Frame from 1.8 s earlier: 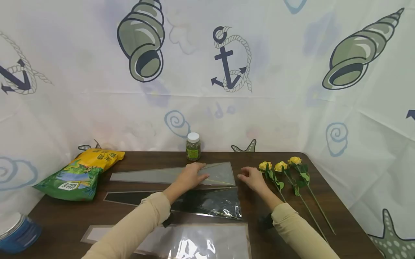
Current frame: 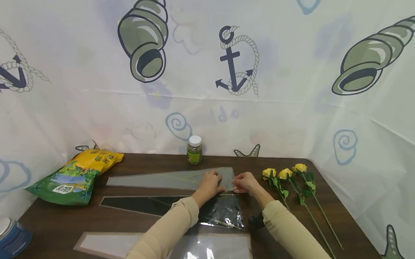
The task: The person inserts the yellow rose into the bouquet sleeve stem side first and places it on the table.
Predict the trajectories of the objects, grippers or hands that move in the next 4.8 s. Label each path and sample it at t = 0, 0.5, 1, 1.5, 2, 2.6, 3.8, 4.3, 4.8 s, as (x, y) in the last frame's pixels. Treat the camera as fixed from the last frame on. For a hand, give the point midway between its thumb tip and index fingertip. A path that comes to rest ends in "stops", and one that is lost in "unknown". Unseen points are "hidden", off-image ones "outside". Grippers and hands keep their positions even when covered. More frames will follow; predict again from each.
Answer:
yellow rose: (279, 189) (279, 189) (279, 189) (279, 189) (279, 189) (279, 189) (266, 166) (278, 153) (271, 156)
left hand: (218, 183) (218, 183) (217, 178) (221, 174) (218, 171) (216, 169) (216, 170) (218, 171) (220, 171)
right hand: (228, 181) (228, 182) (225, 182) (225, 181) (227, 180) (252, 175) (260, 179) (261, 159) (250, 162)

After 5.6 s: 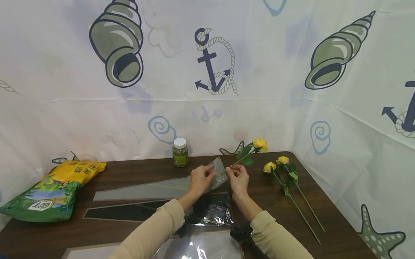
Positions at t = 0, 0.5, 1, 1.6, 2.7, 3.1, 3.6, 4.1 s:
yellow rose: (243, 158) (239, 157) (241, 154) (238, 158) (232, 167) (229, 168) (225, 170) (224, 171)
right hand: (224, 168) (226, 163) (227, 160) (224, 162) (231, 161) (226, 165) (228, 161) (231, 160)

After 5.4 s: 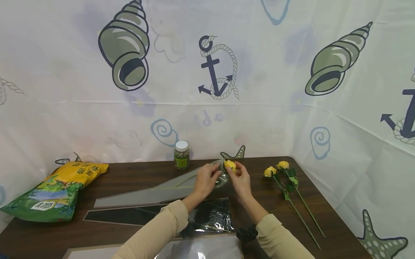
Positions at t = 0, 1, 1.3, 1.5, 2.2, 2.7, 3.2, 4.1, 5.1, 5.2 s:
gray bouquet sleeve: (165, 192) (165, 189) (164, 191) (164, 191) (162, 189) (163, 179) stops
yellow rose: (221, 174) (211, 172) (207, 174) (205, 175) (195, 178) (192, 178) (191, 179) (185, 175) stops
left hand: (215, 168) (205, 166) (195, 177) (196, 177) (193, 178) (187, 180) (185, 181) (203, 201) (205, 215) (205, 215)
right hand: (225, 165) (220, 171) (220, 170) (217, 171) (209, 177) (215, 180) (216, 180) (235, 203) (221, 214) (222, 213)

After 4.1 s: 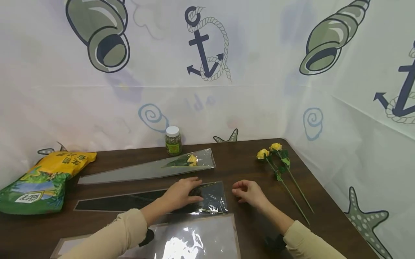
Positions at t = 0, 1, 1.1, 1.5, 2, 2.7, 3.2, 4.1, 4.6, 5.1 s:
yellow rose: (276, 172) (276, 172) (276, 172) (276, 172) (276, 172) (276, 172) (276, 172) (275, 174) (269, 152) (260, 156)
left hand: (196, 188) (198, 201) (198, 201) (198, 201) (209, 185) (210, 183) (206, 181) (206, 181) (208, 181) (209, 180)
right hand: (227, 188) (214, 199) (215, 198) (215, 199) (215, 199) (217, 194) (215, 190) (272, 183) (256, 158) (240, 161)

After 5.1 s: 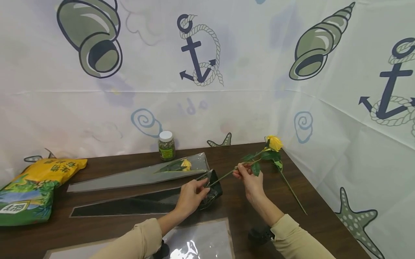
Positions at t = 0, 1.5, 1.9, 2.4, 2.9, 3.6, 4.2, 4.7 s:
yellow rose: (253, 158) (244, 162) (239, 166) (229, 171) (229, 173) (226, 175) (223, 179) (223, 175)
left hand: (203, 184) (209, 180) (209, 178) stops
right hand: (233, 164) (232, 162) (228, 167) (218, 172) (229, 166) (227, 169) (223, 170) (231, 162)

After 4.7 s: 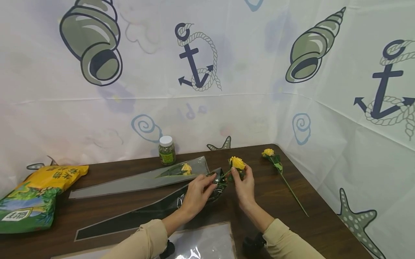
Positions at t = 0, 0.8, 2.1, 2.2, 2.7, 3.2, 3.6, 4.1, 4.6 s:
yellow rose: (223, 178) (220, 181) (214, 185) (214, 185) (214, 185) (207, 188) (207, 188) (201, 194) (195, 198)
left hand: (211, 180) (210, 177) (209, 175) (209, 175) (210, 176) (195, 189) (193, 191) stops
right hand: (231, 165) (224, 171) (216, 178) (215, 180) (214, 182) (216, 180) (217, 181) (210, 188) (206, 193)

